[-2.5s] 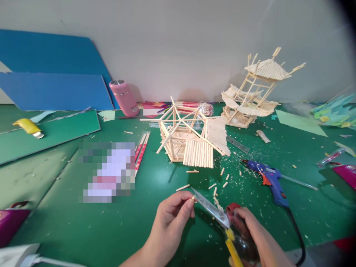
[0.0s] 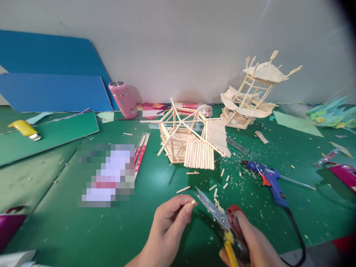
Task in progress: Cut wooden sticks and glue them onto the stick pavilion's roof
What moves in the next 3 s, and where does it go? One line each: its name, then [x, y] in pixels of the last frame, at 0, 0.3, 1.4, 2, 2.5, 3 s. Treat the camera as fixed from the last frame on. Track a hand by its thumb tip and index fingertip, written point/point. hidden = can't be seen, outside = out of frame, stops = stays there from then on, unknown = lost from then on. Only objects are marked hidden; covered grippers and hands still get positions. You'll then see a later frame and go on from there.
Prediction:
scissors with red and yellow handles: [227, 227] [224, 229] hidden hidden [227, 240] [227, 238]
short wooden stick: [193, 202] [192, 203] [194, 209] [194, 209] [196, 212] hidden
left hand: [193, 206]/[198, 211] [193, 206]/[200, 208] [192, 214]/[201, 220] [191, 213]/[201, 221] [194, 215]/[203, 226] [211, 230]/[221, 245]

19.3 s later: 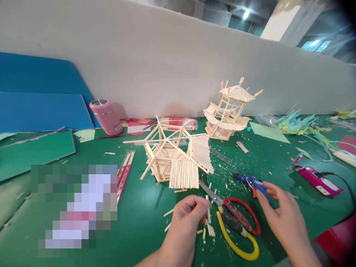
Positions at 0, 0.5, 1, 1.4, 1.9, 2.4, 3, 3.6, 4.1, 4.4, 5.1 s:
short wooden stick: [208, 208] [207, 203] [204, 183] [200, 179] stops
left hand: [210, 200]/[210, 213] [209, 198]/[210, 207] [204, 194]/[206, 197] [199, 190]/[202, 193] [197, 187]/[200, 193] [195, 187]/[198, 195] stops
right hand: [254, 195]/[258, 189] [208, 210]/[207, 223] [204, 185]/[210, 201] [201, 181]/[203, 194] [201, 179]/[203, 191] [200, 180]/[203, 191] [200, 179]/[202, 188] [199, 178]/[201, 184] [198, 177]/[200, 185] [199, 176]/[201, 183] [198, 175]/[199, 179]

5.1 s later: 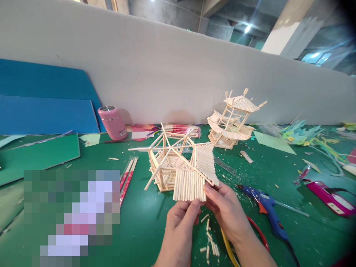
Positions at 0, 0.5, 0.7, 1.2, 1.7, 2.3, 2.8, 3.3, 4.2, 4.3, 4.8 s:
short wooden stick: hidden hidden hidden [177, 229] [178, 223] [222, 223] [224, 203] [214, 197] [207, 194] stops
left hand: [200, 200]/[203, 209] [200, 199]/[204, 207] [206, 203]/[209, 207] [172, 215]/[177, 221] [172, 228]/[172, 237] [225, 237]/[221, 252] [224, 217]/[222, 229] [211, 203]/[210, 205] [206, 202]/[209, 213] [207, 203]/[211, 213] [208, 204]/[210, 216]
right hand: [204, 186]/[205, 191] [204, 186]/[204, 191] [211, 189]/[207, 193] [246, 219]/[248, 245] [228, 243]/[225, 242] [219, 227]/[215, 235] [223, 204]/[220, 215] [212, 196]/[217, 213] [206, 190]/[207, 204] [207, 190]/[207, 203] [208, 195]/[211, 209]

